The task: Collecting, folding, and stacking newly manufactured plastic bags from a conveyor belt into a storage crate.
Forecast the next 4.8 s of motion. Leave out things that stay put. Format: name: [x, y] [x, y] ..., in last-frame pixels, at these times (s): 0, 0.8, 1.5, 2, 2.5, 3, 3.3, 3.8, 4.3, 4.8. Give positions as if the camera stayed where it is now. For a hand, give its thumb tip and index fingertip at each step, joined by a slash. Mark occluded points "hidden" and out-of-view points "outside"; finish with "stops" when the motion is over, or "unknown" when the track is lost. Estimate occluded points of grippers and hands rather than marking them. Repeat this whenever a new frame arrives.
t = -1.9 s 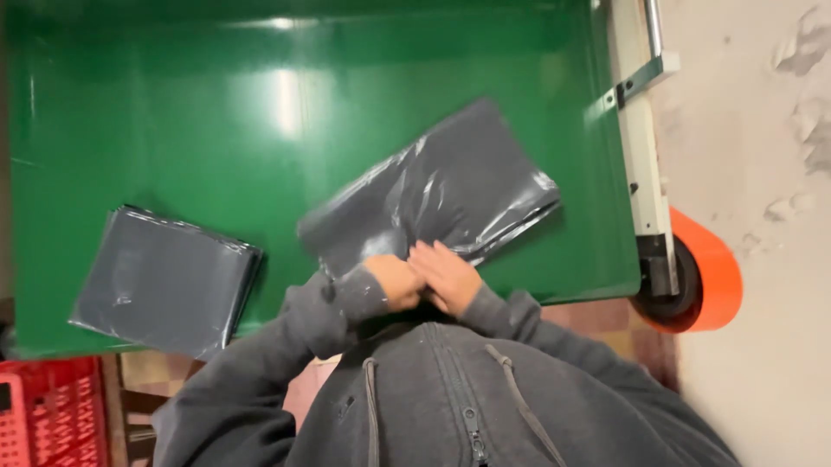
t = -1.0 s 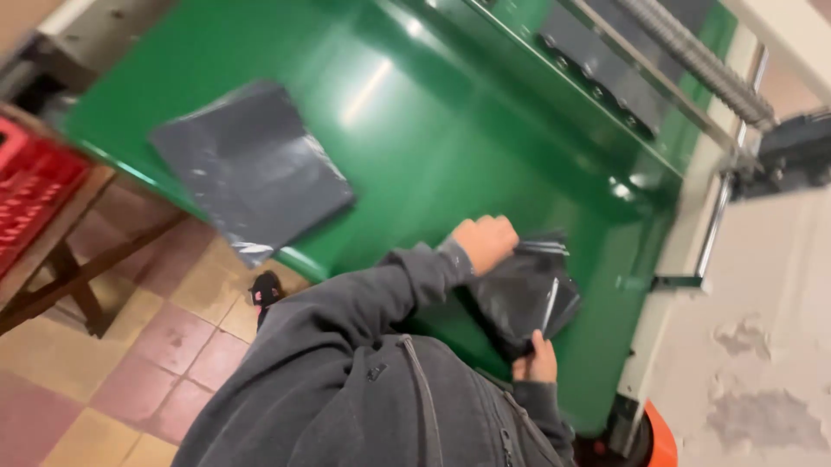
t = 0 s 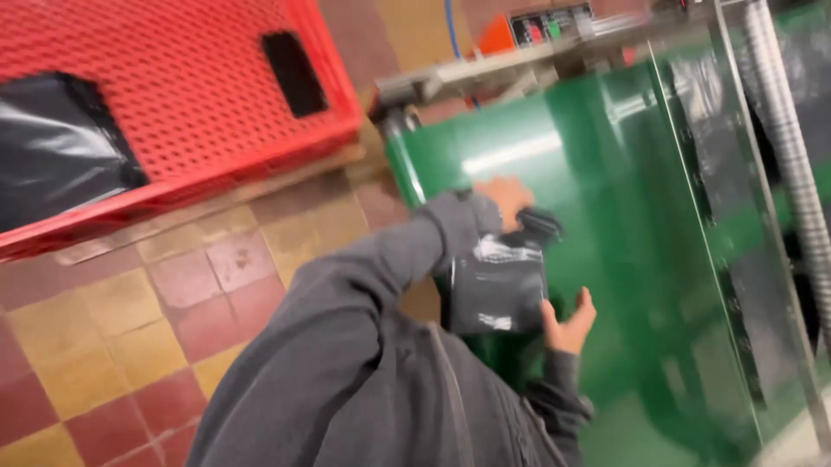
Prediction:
bundle of black plastic bags: [499, 275] [235, 94] [225, 102] [225, 102] [225, 102] [225, 102] [225, 102] [225, 102] hidden hidden
bundle of black plastic bags: hidden hidden hidden [758, 97] [758, 97] [758, 97] [758, 97] [548, 198] [546, 236] [589, 199]
bundle of black plastic bags: hidden hidden hidden [821, 283] [821, 283] [821, 283] [821, 283] [626, 442] [648, 446] [648, 446]
left hand: [522, 223]/[524, 196] outside [281, 162]/[290, 147] [455, 370]/[497, 319] [514, 358]/[533, 343] [458, 286]/[456, 291] [458, 284]/[453, 293] [430, 255]/[408, 255] [523, 276]/[533, 251] [608, 150]/[615, 120]
right hand: [543, 297]/[584, 283] [284, 95]/[293, 86] [332, 172]/[330, 157] [506, 315]/[521, 289] [520, 404]/[517, 368] outside/[524, 462] outside/[518, 463] outside [532, 451]/[566, 388] [594, 278]/[586, 288]

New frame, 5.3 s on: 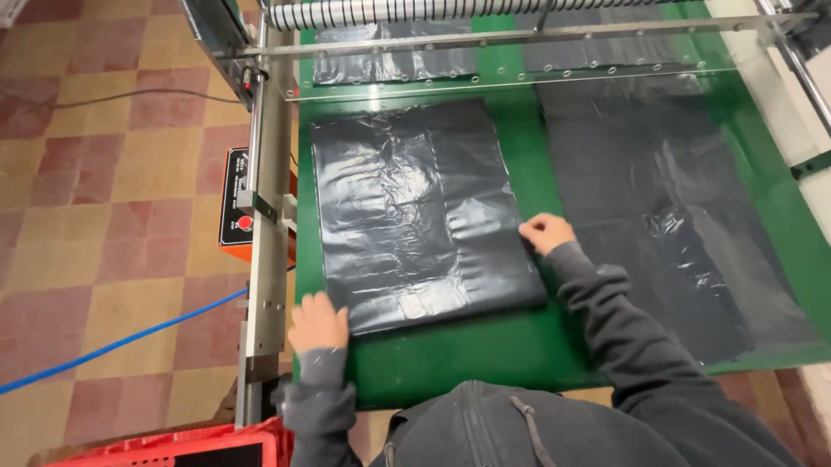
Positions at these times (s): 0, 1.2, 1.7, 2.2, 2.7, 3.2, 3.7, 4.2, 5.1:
bundle of black plastic bags: [422, 214] [438, 265] [445, 285] [453, 306] [390, 337] stops
bundle of black plastic bags: [669, 221] [669, 221] [669, 221] [669, 221] [636, 234] [618, 224] [603, 180] [600, 203] [645, 228]
left hand: [351, 301]/[335, 298] [308, 223]/[339, 223] [389, 366]/[383, 360] [396, 320]/[393, 320] [494, 285]/[476, 254] [563, 223]/[557, 208] [538, 238]/[541, 240] [559, 290]/[539, 290] [539, 201]/[544, 197]
right hand: [514, 225]/[523, 225] [531, 281]/[529, 278] [439, 365]/[421, 330] [502, 330]/[491, 336] [642, 252]/[640, 231] [657, 223]/[645, 202] [622, 91]/[620, 73] [599, 111]/[596, 92] [728, 257]/[720, 252]

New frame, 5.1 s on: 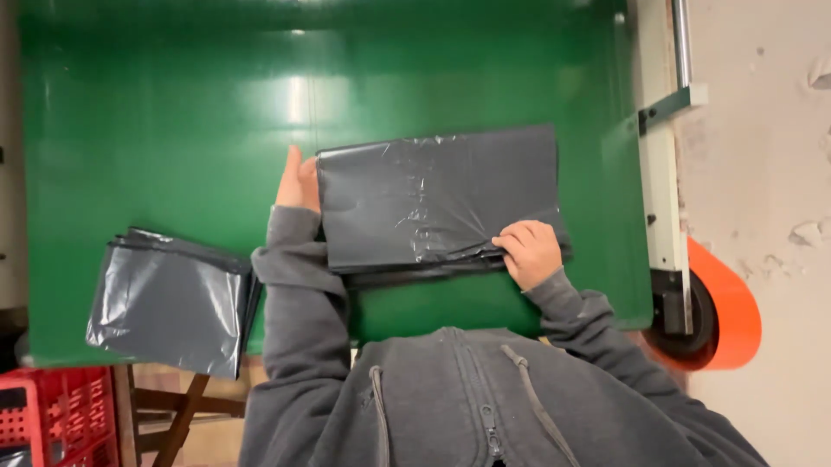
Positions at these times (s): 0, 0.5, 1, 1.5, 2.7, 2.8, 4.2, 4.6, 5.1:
bundle of black plastic bags: [439, 204] [454, 219] [508, 237] [526, 252] [92, 381] outside outside stops
left hand: [305, 166]/[328, 157] [410, 296]/[407, 291] [447, 196]/[449, 226] [456, 242]/[456, 234] outside outside [170, 416]/[166, 425] [264, 378]/[256, 384] [276, 386]/[271, 416]
right hand: [505, 248]/[497, 242] [470, 293]/[456, 263] [542, 283]/[530, 280] [542, 286]/[540, 263] [130, 360]/[116, 337] [21, 428]/[3, 416] [377, 340]/[382, 336] [454, 333]/[454, 338] [464, 355]/[471, 380]

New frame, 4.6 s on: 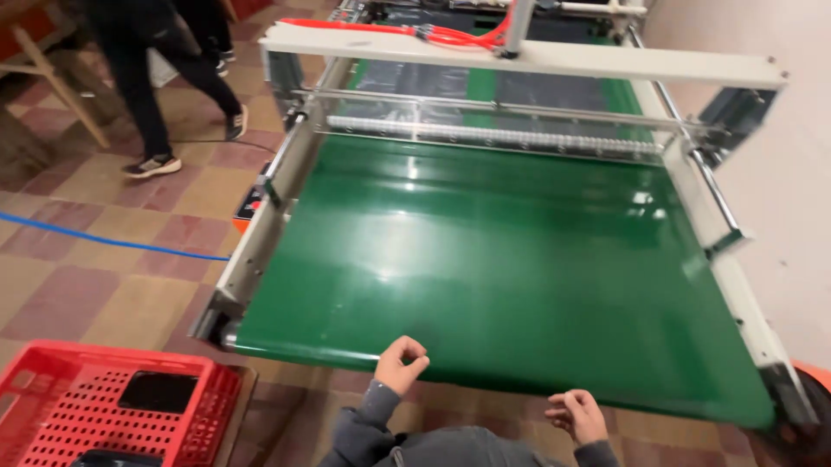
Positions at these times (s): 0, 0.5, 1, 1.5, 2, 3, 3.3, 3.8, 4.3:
bundle of black plastic bags: [413, 93] [413, 93] [413, 93] [386, 271] [381, 234] [363, 204] [373, 216] [380, 221] [372, 247]
bundle of black plastic bags: [552, 104] [552, 104] [552, 104] [576, 288] [597, 276] stops
left hand: [426, 357]/[420, 359] [429, 373]/[419, 401] [386, 382]/[395, 398] [328, 405]/[335, 410] [339, 305]/[337, 300] [307, 297]/[292, 303] [404, 247]/[396, 221] [411, 241]/[406, 228] [290, 246]/[313, 253]
right hand: [568, 393]/[567, 400] [580, 412]/[589, 440] [599, 416]/[577, 415] [627, 419]/[618, 400] [469, 364]/[462, 305] [470, 297]/[479, 298] [462, 217]/[481, 210] [440, 188]/[452, 184] [455, 318]/[458, 310]

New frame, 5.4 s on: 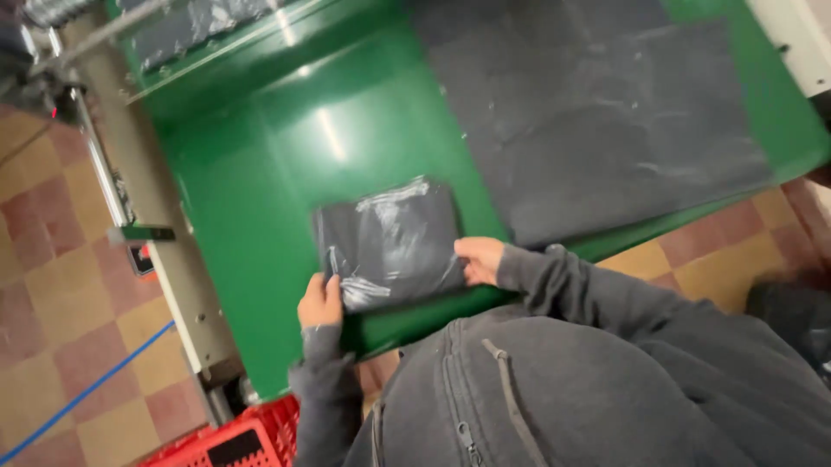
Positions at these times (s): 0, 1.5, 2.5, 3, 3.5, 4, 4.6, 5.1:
bundle of black plastic bags: [388, 246] [384, 271] stops
bundle of black plastic bags: [597, 117] [535, 52] [593, 66] [586, 105] [628, 122] [657, 130] [633, 129] [414, 251]
left hand: [332, 282]/[327, 286] [436, 94]/[431, 106] [435, 70]/[478, 65] [548, 165]/[519, 141] [659, 202]/[645, 196] [611, 100]/[588, 123] [587, 179]/[567, 182] [402, 254]/[387, 251]
right hand: [458, 242]/[455, 244] outside outside [719, 106]/[703, 102] [654, 207]/[629, 174] [710, 148]/[699, 155] [631, 155]/[630, 137] [480, 194]/[477, 176]

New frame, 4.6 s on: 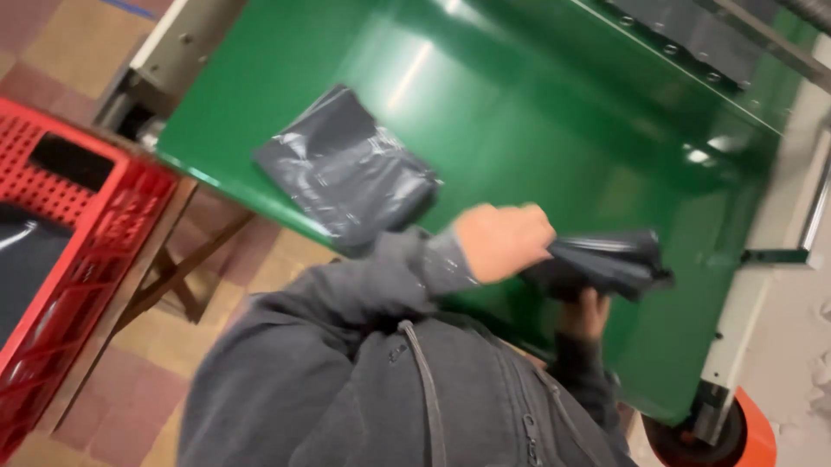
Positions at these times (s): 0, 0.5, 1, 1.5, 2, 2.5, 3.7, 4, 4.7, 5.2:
bundle of black plastic bags: [597, 263] [381, 151] [400, 170] [409, 176] outside outside hidden hidden hidden hidden
bundle of black plastic bags: hidden hidden hidden hidden hidden hidden [301, 166] [301, 166] [238, 211] [343, 45]
left hand: [546, 243]/[531, 233] [375, 141]/[367, 128] [359, 123]/[342, 121] [381, 124]/[366, 100] outside outside [307, 228]/[323, 237] [259, 209]/[289, 220] [204, 255]/[199, 227] outside
right hand: [571, 287]/[583, 276] [460, 198]/[473, 185] [433, 221]/[446, 217] [459, 171]/[489, 124] [15, 221]/[9, 190] [15, 302]/[16, 287] [494, 333]/[489, 324] [496, 332]/[487, 320] [413, 362]/[448, 270] [447, 127]/[460, 130]

